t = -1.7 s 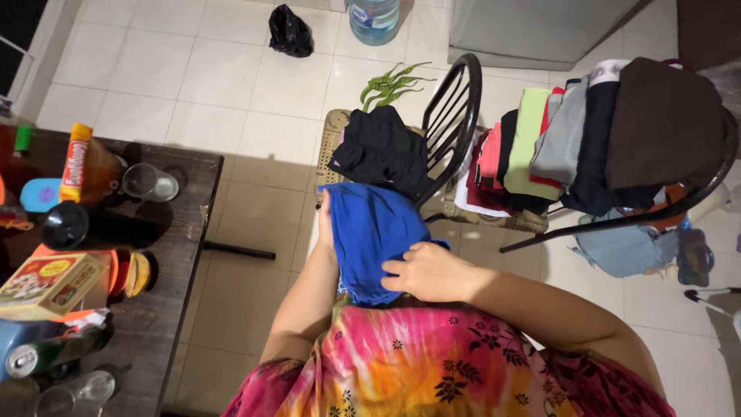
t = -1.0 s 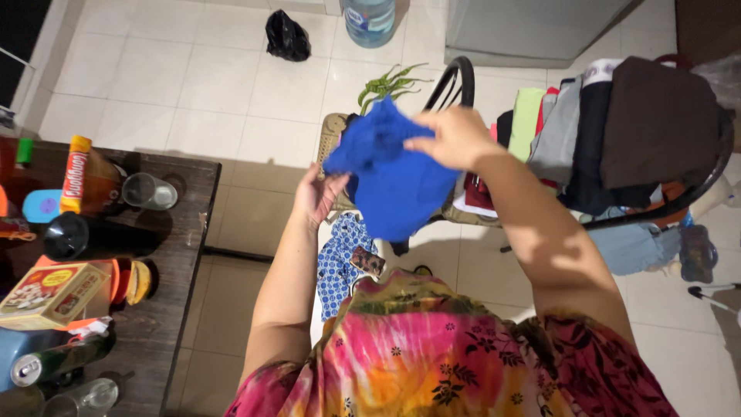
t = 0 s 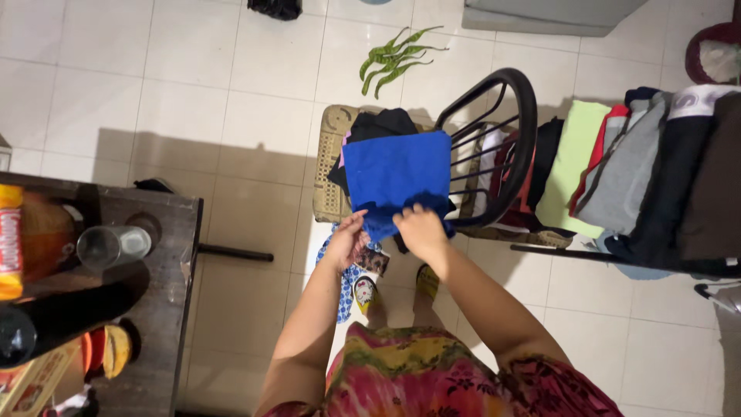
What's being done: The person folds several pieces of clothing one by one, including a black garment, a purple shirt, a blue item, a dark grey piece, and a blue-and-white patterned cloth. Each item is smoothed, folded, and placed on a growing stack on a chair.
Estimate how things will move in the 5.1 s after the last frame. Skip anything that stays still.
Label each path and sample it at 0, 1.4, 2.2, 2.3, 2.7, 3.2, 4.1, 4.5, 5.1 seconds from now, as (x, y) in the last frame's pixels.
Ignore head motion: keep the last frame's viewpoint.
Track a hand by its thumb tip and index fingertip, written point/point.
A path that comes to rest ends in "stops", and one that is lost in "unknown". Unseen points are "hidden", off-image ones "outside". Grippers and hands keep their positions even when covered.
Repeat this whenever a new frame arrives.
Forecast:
blue garment: (398, 182) (396, 139) (388, 167) stops
dark grey garment: (401, 243) (401, 243) (401, 243) (401, 243) (390, 249) (378, 257) (368, 273) (392, 248) (431, 222)
left hand: (362, 219)/(366, 210) (355, 175)/(342, 167) (345, 278)/(344, 273) (350, 281)/(349, 277) (363, 284)/(362, 279) (368, 280)/(369, 278) (365, 304)/(371, 285) (350, 249)/(357, 227) (339, 239)/(337, 237)
right hand: (406, 227)/(403, 223) (418, 213)/(413, 181) (402, 278)/(403, 270) (401, 276)/(403, 266) (394, 265)/(395, 258) (384, 266)/(377, 261) (383, 258)/(374, 254) (422, 251)/(407, 224) (544, 215)/(550, 199)

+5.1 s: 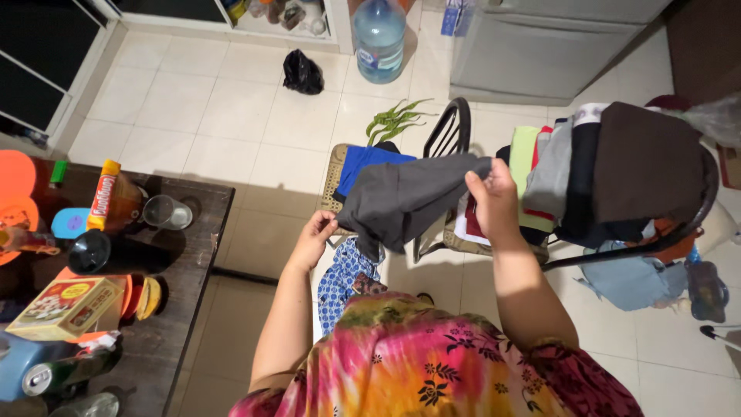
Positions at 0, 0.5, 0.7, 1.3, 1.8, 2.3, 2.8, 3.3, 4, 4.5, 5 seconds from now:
dark grey garment: (402, 199) (416, 205) (412, 232) (381, 229) (408, 201) (462, 195) (425, 223) (385, 227) (409, 238) (408, 199) (410, 229)
left hand: (336, 222)/(335, 221) (371, 219)/(357, 180) (404, 229)/(394, 169) (356, 184)/(354, 178) (319, 203)/(312, 190) (322, 221)/(323, 211) (357, 193)/(367, 194) (356, 170)/(367, 166) (384, 216)/(388, 183) (369, 216)/(362, 203) (364, 223)/(362, 200)
right hand: (468, 174)/(471, 164) (432, 163)/(429, 148) (403, 195)/(397, 182) (440, 249)/(435, 230) (511, 178)/(509, 161) (629, 121)/(639, 110) (510, 211)/(503, 188) (427, 282)/(420, 212) (420, 213)/(416, 184) (423, 194)/(430, 169) (463, 180)/(463, 185)

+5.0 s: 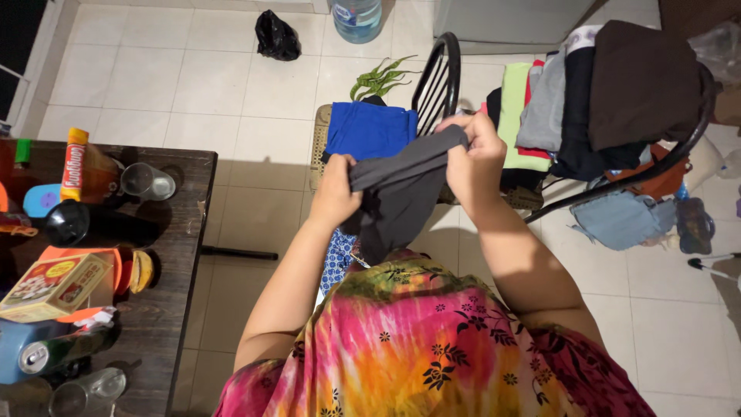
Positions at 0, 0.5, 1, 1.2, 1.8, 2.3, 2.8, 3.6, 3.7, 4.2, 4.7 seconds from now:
dark grey garment: (402, 188) (409, 175) (416, 181) (406, 183) (393, 187) (402, 175) (402, 175) (415, 194) (406, 142) (382, 267) (368, 184)
left hand: (355, 186)/(351, 162) (299, 158)/(304, 144) (307, 127)/(309, 113) (315, 123)/(325, 123) (313, 116)/(347, 133) (295, 155)/(313, 135) (273, 128)/(284, 118) (250, 137)/(259, 136) (277, 99)/(298, 89) (343, 260)/(350, 258) (294, 161)/(305, 166)
right hand: (451, 129)/(452, 133) (534, 144)/(536, 108) (541, 181)/(496, 174) (519, 185)/(488, 179) (486, 216)/(453, 179) (501, 179)/(521, 177) (510, 168)/(530, 160) (575, 210)/(556, 199) (541, 169)/(526, 160) (425, 244)/(408, 244) (422, 163)/(418, 166)

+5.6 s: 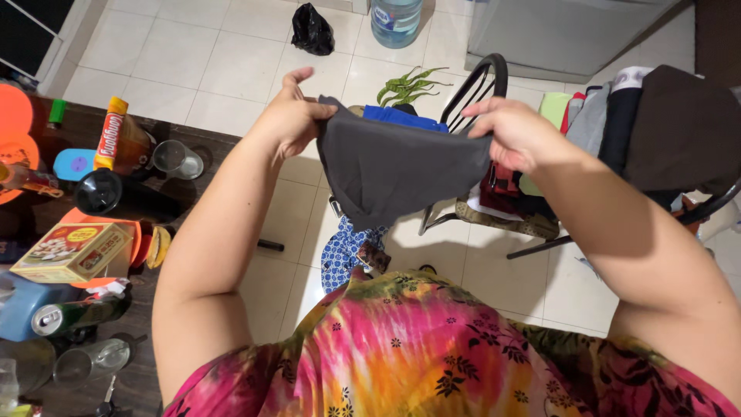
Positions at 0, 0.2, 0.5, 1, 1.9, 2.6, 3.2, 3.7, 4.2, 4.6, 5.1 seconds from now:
dark grey garment: (396, 162) (401, 148) (408, 145) (407, 133) (400, 123) (414, 73) (404, 138) (398, 136) (396, 129) (392, 141) (394, 126)
left hand: (330, 109)/(310, 72) (342, 127)/(335, 51) (342, 113)/(345, 69) (337, 76)/(333, 55) (332, 68)/(334, 53) outside (346, 186)/(353, 181) (347, 162)/(354, 153) (356, 149)/(342, 148) (379, 175)/(383, 186) (380, 151)/(386, 148)
right hand: (479, 129)/(468, 110) (479, 142)/(463, 101) (491, 125)/(486, 104) (489, 104)/(477, 83) (485, 95)/(494, 84) outside (454, 193)/(452, 192) (437, 158)/(437, 159) (416, 146)/(418, 133) (410, 175)/(406, 150) (403, 171)/(412, 137)

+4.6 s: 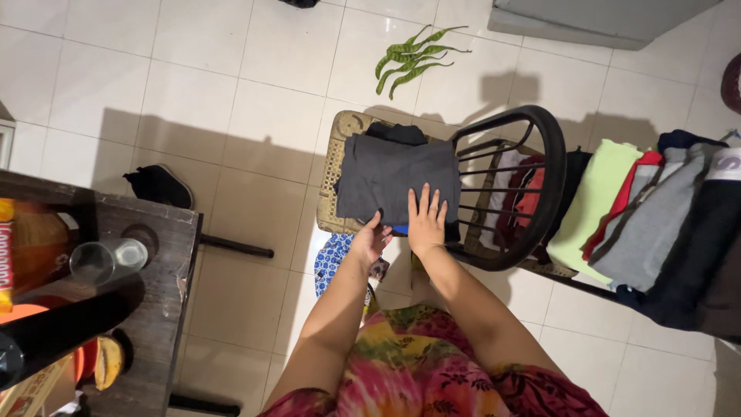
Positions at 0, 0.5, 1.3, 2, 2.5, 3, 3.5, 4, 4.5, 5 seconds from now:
dark grey garment: (396, 180) (400, 175) (417, 202) (438, 200) (426, 182) (419, 189) (415, 215) stops
blue-and-white patterned cloth: (331, 262) (331, 262) (331, 262) (331, 262) (331, 262) (331, 262) (331, 262) (331, 262) (334, 275) (334, 280)
left hand: (379, 211)/(384, 219) (380, 202)/(389, 192) (361, 191)/(403, 197) (400, 188)/(426, 187) (383, 201)/(393, 180) (363, 216)/(364, 203) (327, 281)/(329, 273) (350, 298)/(350, 293) (359, 296)/(359, 292) (328, 288)/(338, 281)
right hand: (418, 220)/(415, 190) (409, 221)/(423, 180) (420, 269)/(404, 227) (425, 277)/(424, 240) (440, 236)/(437, 201) (420, 245)/(424, 219) (387, 293)/(383, 287) (381, 279)/(381, 274) (383, 260)/(378, 257) (350, 298)/(336, 305)

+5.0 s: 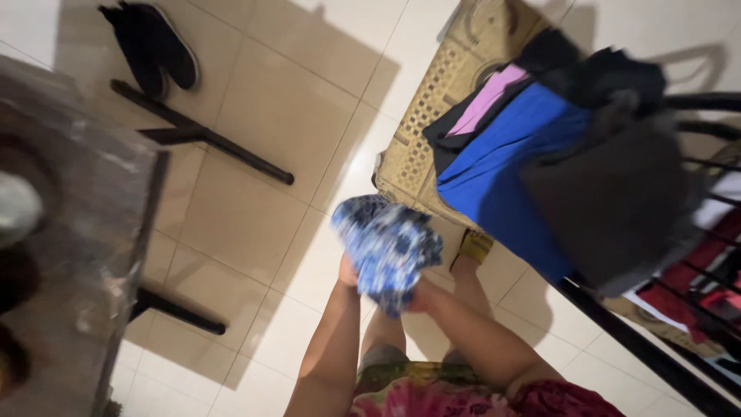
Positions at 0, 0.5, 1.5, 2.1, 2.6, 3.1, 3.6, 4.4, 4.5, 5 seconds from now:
blue-and-white patterned cloth: (387, 249) outside outside hidden hidden hidden hidden hidden hidden outside
left hand: (356, 233)/(370, 222) (291, 261)/(322, 229) (331, 228)/(301, 192) (538, 319)/(535, 307) unknown
right hand: (389, 259)/(365, 263) (428, 280)/(395, 275) outside unknown

